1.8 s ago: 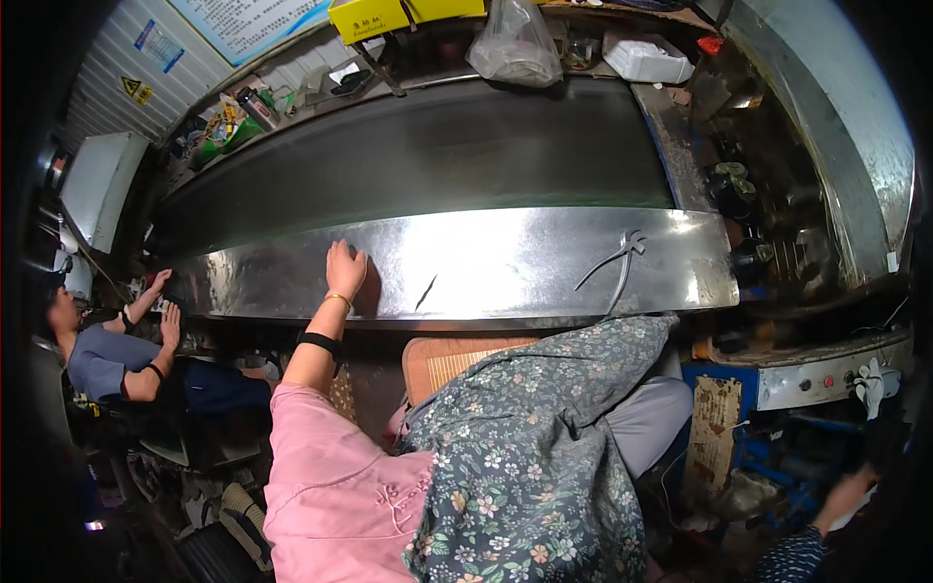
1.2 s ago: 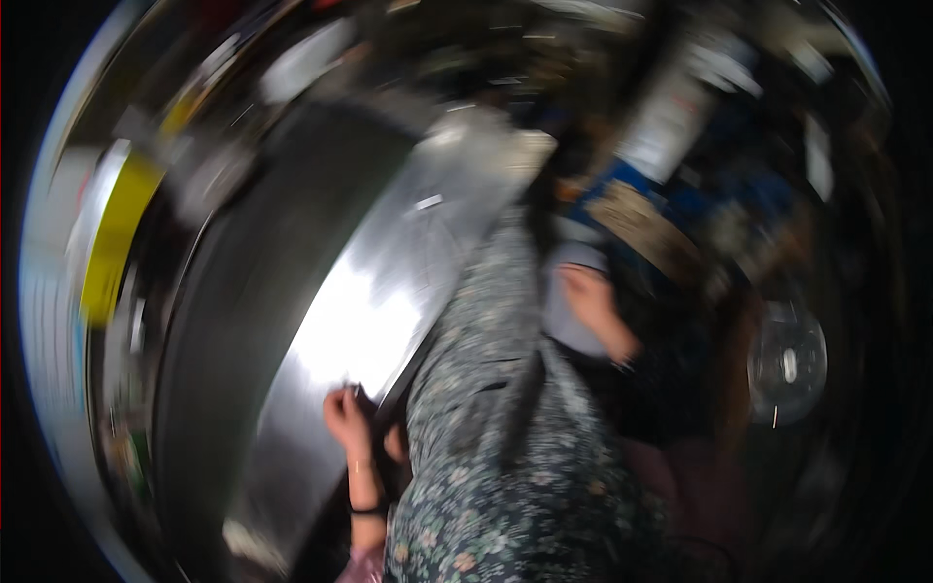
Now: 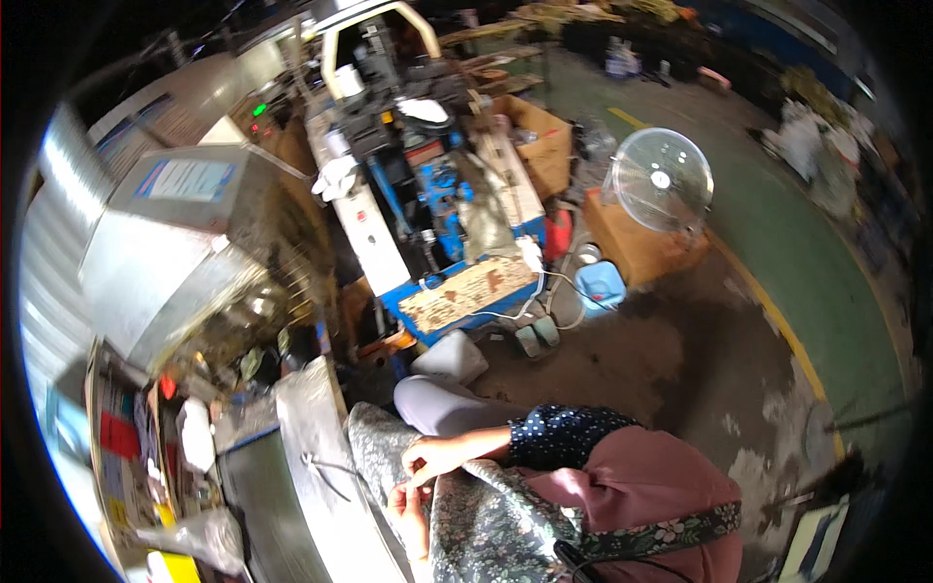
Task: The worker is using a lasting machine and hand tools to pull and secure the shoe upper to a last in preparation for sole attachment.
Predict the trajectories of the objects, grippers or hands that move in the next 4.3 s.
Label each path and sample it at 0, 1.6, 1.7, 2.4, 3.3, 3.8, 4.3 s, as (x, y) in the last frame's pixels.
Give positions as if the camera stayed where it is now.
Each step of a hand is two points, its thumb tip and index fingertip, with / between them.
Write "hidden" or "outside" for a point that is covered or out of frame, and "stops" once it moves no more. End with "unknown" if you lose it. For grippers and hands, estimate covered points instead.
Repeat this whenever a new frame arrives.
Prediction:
black shoe on a green last with white insole: (423, 117) (349, 443) (358, 461) (321, 458) (228, 393) stops
small thin dark strip: hidden hidden hidden hidden (331, 516) (360, 530) (407, 506)
left hand: (410, 488)/(415, 488) (321, 452)/(326, 435) (326, 461)/(335, 444) (348, 519)/(327, 515) (318, 532)/(313, 527) (363, 540)/(361, 545) (388, 518)/(389, 513)
right hand: (414, 488)/(416, 479) (400, 442)/(371, 392) (400, 445)/(372, 404) (319, 417)/(321, 428) (399, 510)/(395, 512) (397, 505)/(393, 508) (379, 506)/(382, 511)

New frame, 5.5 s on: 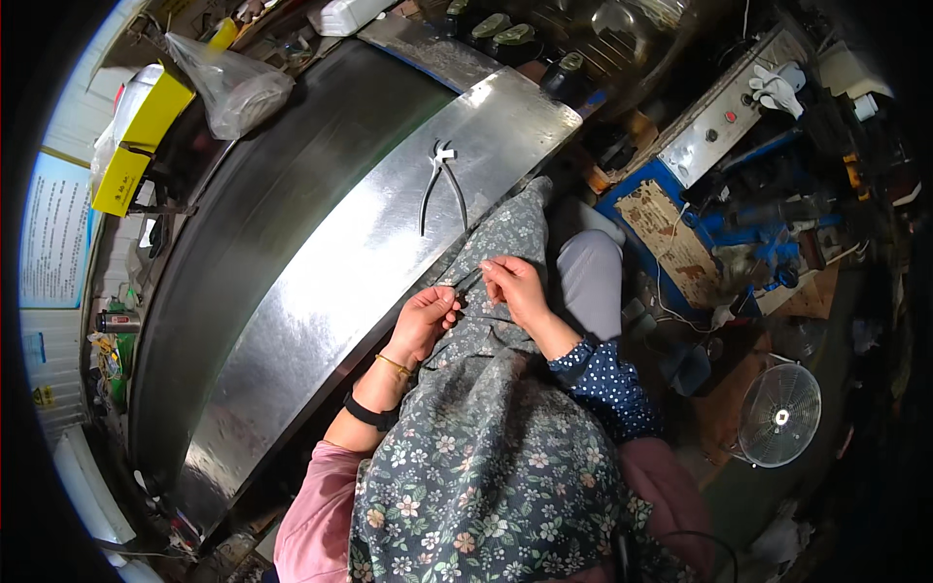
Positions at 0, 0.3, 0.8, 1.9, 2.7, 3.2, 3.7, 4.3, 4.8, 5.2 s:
black shoe on a green last with white insole: hidden hidden (167, 382) (226, 298) (593, 327) (538, 297) (532, 300) (502, 288) (494, 295) (509, 264)
small thin dark strip: (466, 278) (334, 220) hidden hidden hidden hidden hidden hidden hidden hidden
left hand: (450, 294)/(454, 299) (335, 245)/(339, 239) (314, 276)/(288, 252) (227, 309)/(236, 304) (530, 257)/(526, 208) (509, 260)/(495, 227) (517, 258)/(502, 227) (477, 243)/(463, 253) (462, 278)/(451, 249) (500, 313)/(443, 249)
right hand: (486, 263)/(482, 270) (496, 262)/(487, 266) (494, 261)/(488, 266) (467, 257)/(463, 261) (534, 231)/(534, 214) (547, 269)/(522, 291) (546, 282)/(525, 300) (500, 280)/(522, 253) (503, 281)/(522, 252) (506, 260)/(508, 220)

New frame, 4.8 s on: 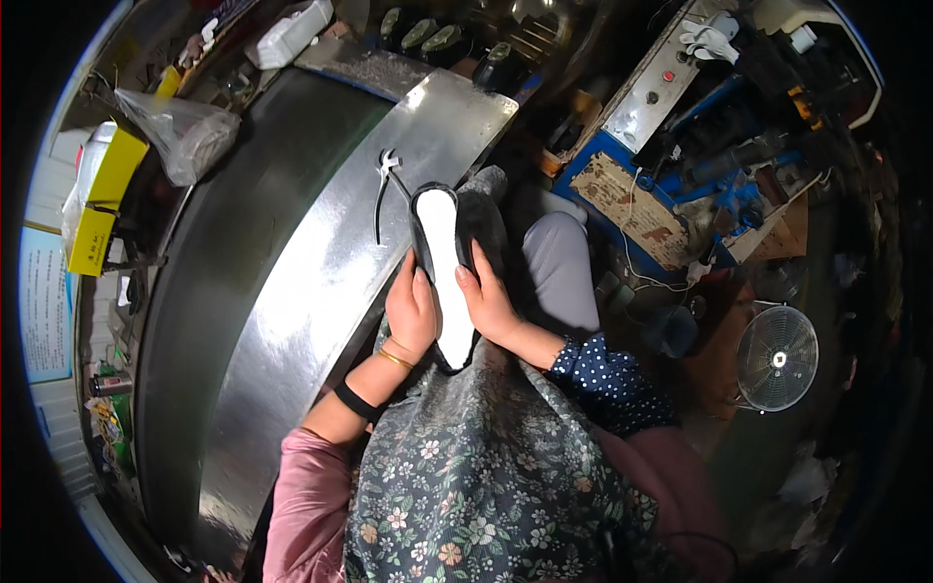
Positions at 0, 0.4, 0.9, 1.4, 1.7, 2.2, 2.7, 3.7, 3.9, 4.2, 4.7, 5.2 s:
black shoe on a green last with white insole: (445, 277) (441, 239) (757, 179) (816, 156) (812, 156) (812, 142) (816, 128) (819, 135) (822, 131) (826, 136) (818, 132) (816, 138)
left hand: (423, 275)/(409, 249) (463, 300)/(399, 250) (480, 329)/(484, 296) (456, 309)/(458, 295) (451, 300)/(451, 290) (457, 303)/(451, 286) (447, 299)/(442, 286) (461, 303)/(451, 290) (458, 301)/(449, 289) (463, 303)/(465, 289) stops
right hand: (463, 271)/(478, 240) (458, 248)/(458, 211) (717, 214)/(746, 184) (786, 173)/(804, 151) (765, 167)/(788, 151) (771, 150)/(791, 136) (782, 135)/(797, 119) (791, 134)/(803, 119) (798, 133)/(806, 117) (800, 128)/(815, 121) (799, 126)/(815, 121) (783, 140)/(804, 135)

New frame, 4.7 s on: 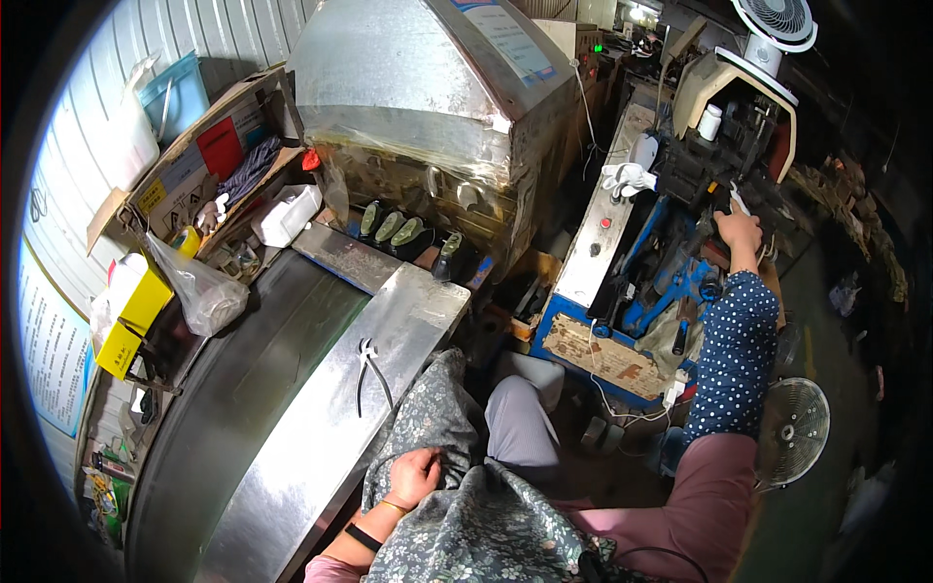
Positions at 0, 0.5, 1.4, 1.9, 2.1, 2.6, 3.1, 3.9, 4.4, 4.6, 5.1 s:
black shoe on a green last with white insole: (738, 208) (733, 218) (419, 395) (402, 396) (421, 251) (450, 252) stops
left hand: (437, 463)/(438, 454) (434, 462)/(436, 454) (392, 380)/(416, 366) (340, 417)/(328, 399) (346, 422)/(334, 402) (345, 429)/(334, 408) (340, 425)/(330, 405) (329, 410)/(321, 392) (362, 426)/(344, 411) (362, 434)/(342, 417) (204, 515)/(201, 530)
right hand: (719, 215)/(735, 198) (705, 239)/(726, 220) (462, 454)/(481, 381) (460, 377)/(444, 378) (440, 257)/(450, 247) (439, 270)/(467, 243) (429, 288)/(440, 260) (451, 449)/(454, 438) (489, 444)/(488, 435) (487, 437)/(487, 429) (505, 442)/(507, 434)

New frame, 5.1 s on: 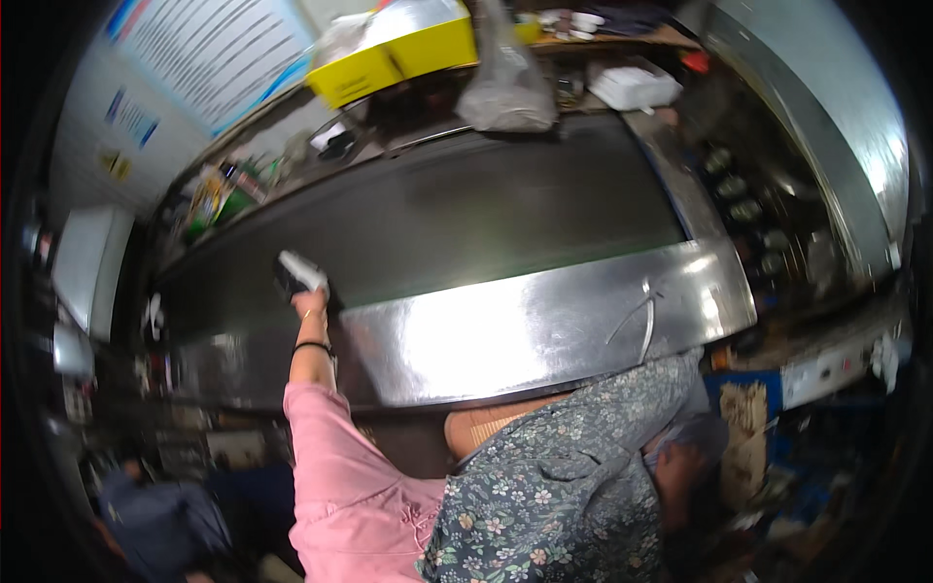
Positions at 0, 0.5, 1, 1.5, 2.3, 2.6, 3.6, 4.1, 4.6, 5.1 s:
black shoe on a green last with white insole: (300, 277) (476, 293) (636, 466) (639, 475) (642, 452) (635, 453) (635, 401) (690, 395) (867, 482) (874, 474)
left hand: (336, 278)/(318, 287) (430, 317)/(443, 311) (681, 441)/(703, 368) (678, 425)/(690, 389) (666, 408)/(667, 381) (664, 408)/(665, 381) (630, 384)/(625, 368) (664, 393)/(677, 367) (615, 438)/(629, 434) (617, 440)/(631, 432)
right hand: (665, 459)/(672, 454) (674, 383)/(678, 362) (708, 403)/(714, 380) (688, 413)/(691, 389) (655, 428)/(659, 428) (649, 458)/(644, 447) (649, 414)/(673, 396) (674, 446)/(699, 402) unknown

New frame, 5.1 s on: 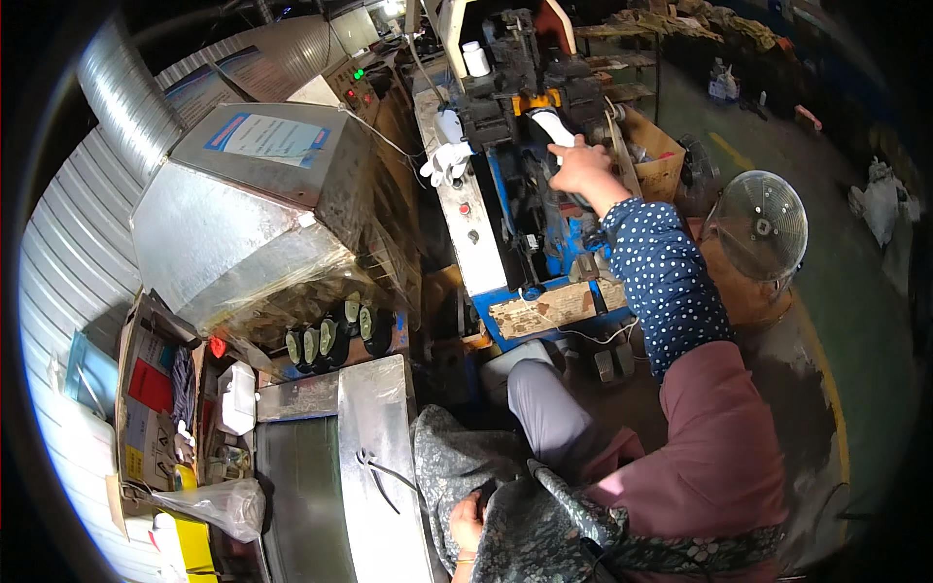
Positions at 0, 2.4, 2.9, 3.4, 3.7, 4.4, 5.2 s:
black shoe on a green last with white insole: (555, 134) (597, 118) (597, 118) (572, 115) (579, 139) (596, 154) (639, 173)
right hand: (558, 185)/(552, 148) (526, 268)/(527, 271) (511, 315)/(504, 299) (541, 124)/(537, 92) (551, 170)/(563, 126) (565, 190)/(575, 152) (567, 190)/(574, 154)

